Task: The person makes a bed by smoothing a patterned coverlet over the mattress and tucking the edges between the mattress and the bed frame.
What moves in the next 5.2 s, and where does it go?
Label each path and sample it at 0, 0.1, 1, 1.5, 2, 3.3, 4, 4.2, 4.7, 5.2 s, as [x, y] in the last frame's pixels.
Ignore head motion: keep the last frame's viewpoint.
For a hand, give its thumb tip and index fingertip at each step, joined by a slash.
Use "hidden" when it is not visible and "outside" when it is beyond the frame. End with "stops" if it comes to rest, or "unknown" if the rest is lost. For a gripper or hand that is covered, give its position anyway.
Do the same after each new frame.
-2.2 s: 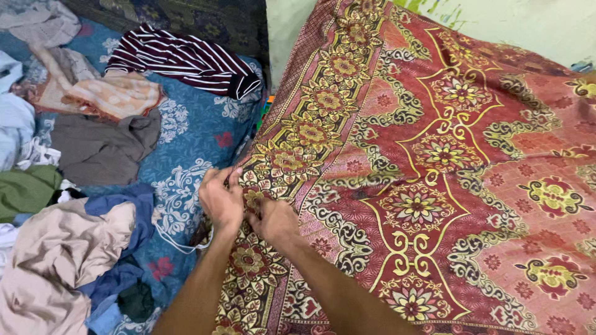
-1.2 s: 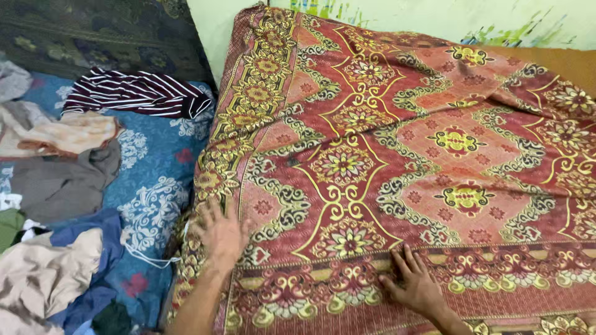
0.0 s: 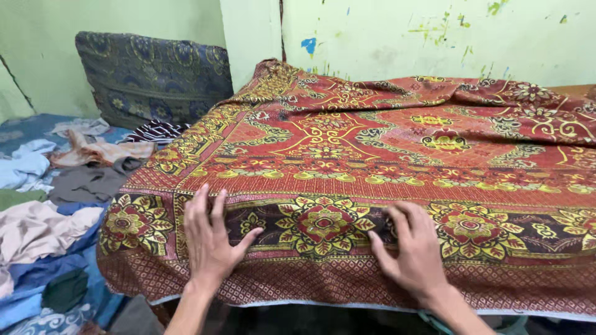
red and gold patterned coverlet: [359, 172] [365, 168] [370, 180] [385, 165] [416, 176] [469, 185] [364, 169] [308, 165] [277, 168] [282, 143]
left hand: [261, 230]/[221, 191] [254, 224]/[199, 213] [232, 281]/[175, 257] [242, 252]/[195, 229] [252, 265]/[180, 247] outside [134, 278]/[122, 272] [130, 293]/[119, 293] [128, 273]/[126, 272] [65, 253]/[30, 234]
right hand: [374, 235]/[390, 209] [358, 266]/[369, 243] [358, 292]/[364, 283] [358, 301]/[377, 254] outside/[408, 292] [535, 303]/[539, 290] [172, 325]/[173, 307] [122, 297]/[139, 282] [125, 268]/[144, 274] [122, 223]/[16, 158]

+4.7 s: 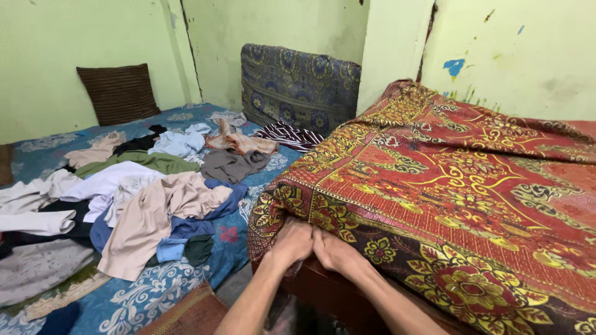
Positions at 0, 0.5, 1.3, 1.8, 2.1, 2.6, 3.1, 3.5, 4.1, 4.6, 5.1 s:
red and gold patterned coverlet: [442, 200] [471, 181] [457, 191] [479, 187] [473, 170] [454, 146] [420, 138] [391, 153] [392, 183] [387, 173] [408, 179]
left hand: [312, 233]/[308, 233] [306, 204]/[292, 187] [281, 204]/[316, 204] [361, 170]/[351, 153] [344, 191]/[335, 170] [332, 190]/[320, 178] [314, 202]/[312, 190] [306, 215]/[292, 211] [311, 237]/[300, 251] [310, 235]/[294, 238] [319, 239]/[296, 246]
right hand: [315, 229]/[317, 239] [337, 199]/[318, 147] [314, 226]/[309, 175] [356, 220]/[369, 178] [355, 231]/[357, 177] [356, 207]/[354, 195] [329, 181]/[312, 169] [313, 207]/[306, 200] [308, 234]/[312, 235] [320, 234]/[317, 226] [314, 241]/[318, 232]

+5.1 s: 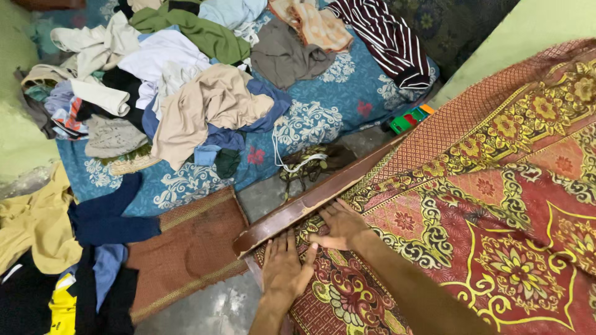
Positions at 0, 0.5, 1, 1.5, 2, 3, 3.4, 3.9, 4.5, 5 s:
red and gold patterned coverlet: [470, 214] [463, 182] [476, 187] [493, 182] [479, 181] [521, 214] [537, 243] [544, 273] [515, 284] [509, 286]
left hand: [313, 245]/[287, 228] [293, 224]/[276, 220] [341, 200]/[334, 174] [337, 207]/[335, 209] [346, 145]/[359, 131] [352, 181]/[356, 169] [407, 180]/[408, 161] [399, 181]/[421, 167] [388, 165]/[402, 176] [385, 168]/[384, 168]
right hand: [308, 237]/[321, 208] [331, 209]/[339, 190] [337, 182]/[347, 168] [343, 185]/[347, 169] [349, 167]/[354, 146] [378, 205]/[386, 182] [384, 216]/[393, 199] [376, 214]/[389, 208] [367, 199]/[372, 213] [354, 195]/[357, 204]

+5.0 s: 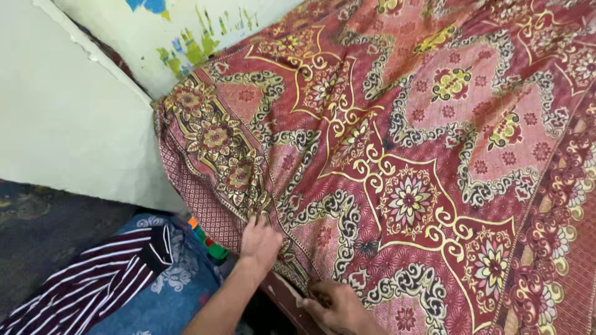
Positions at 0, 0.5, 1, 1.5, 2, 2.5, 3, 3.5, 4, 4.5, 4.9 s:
red and gold patterned coverlet: [405, 163] [385, 167] [390, 168] [374, 159] [372, 155] [379, 163] [354, 146] [365, 125] [355, 120] stops
left hand: [272, 246]/[271, 244] [289, 272]/[283, 266] [300, 268]/[285, 267] [273, 270]/[254, 281] [271, 258]/[255, 264] [266, 242]/[251, 249] [247, 233]/[236, 236] [249, 211]/[239, 213] [235, 217]/[231, 219] [225, 154]/[212, 150] [206, 151]/[206, 152]
right hand: [304, 306]/[312, 293] [303, 298]/[308, 280] [295, 278]/[295, 300] [285, 303]/[301, 312] [261, 281]/[273, 269] [258, 286]/[269, 260] [238, 266]/[254, 253] [242, 264]/[252, 246] [218, 246]/[236, 233] [234, 239]/[243, 235] [223, 213]/[231, 208]

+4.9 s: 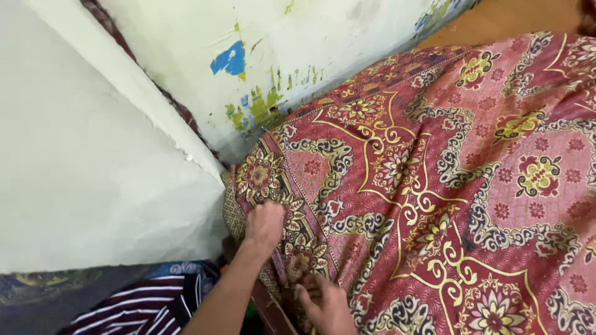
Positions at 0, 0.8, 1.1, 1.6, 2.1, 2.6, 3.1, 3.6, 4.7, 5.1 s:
red and gold patterned coverlet: [438, 191] [428, 193] [422, 181] [409, 176] [388, 180] [394, 179] [393, 181] [396, 188] [405, 210] [406, 215]
left hand: [274, 217]/[273, 218] [255, 165]/[255, 165] [252, 161]/[251, 159] [235, 177]/[231, 164] [245, 196]/[244, 195] [248, 192]/[247, 192] [239, 247]/[242, 242] [262, 235]/[252, 242] [258, 248]/[250, 242] [268, 252]/[254, 245]
right hand: [300, 289]/[305, 282] [280, 277]/[287, 263] [270, 223]/[280, 203] [237, 235]/[246, 219] [242, 239]/[239, 214] [238, 244]/[245, 224] [250, 270]/[252, 260] [258, 242]/[252, 250] [266, 294]/[273, 283] [257, 298]/[275, 278]

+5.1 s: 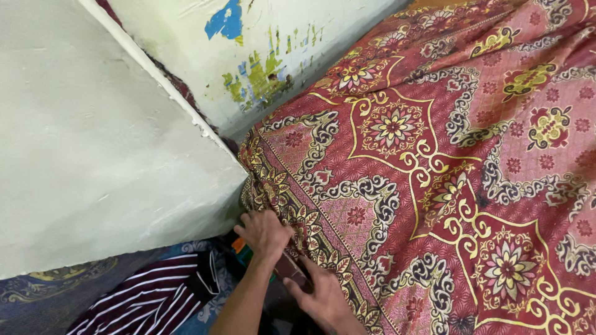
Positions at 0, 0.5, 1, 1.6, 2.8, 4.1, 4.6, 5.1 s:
red and gold patterned coverlet: [442, 181] [438, 180] [437, 180] [428, 173] [439, 171] [384, 125] [378, 118] [384, 124]
left hand: [289, 231]/[272, 224] [272, 231]/[241, 208] [266, 232]/[224, 212] [267, 237]/[257, 232] [266, 219]/[258, 207] [258, 98]/[258, 89] [253, 112]/[239, 103] [250, 122]/[243, 124]
right hand: [288, 282]/[302, 257] [284, 265]/[296, 260] [278, 285]/[289, 269] [296, 285]/[301, 273] [301, 274]/[296, 274] [302, 82]/[303, 56] [287, 104]/[289, 64] [285, 141]/[283, 128]

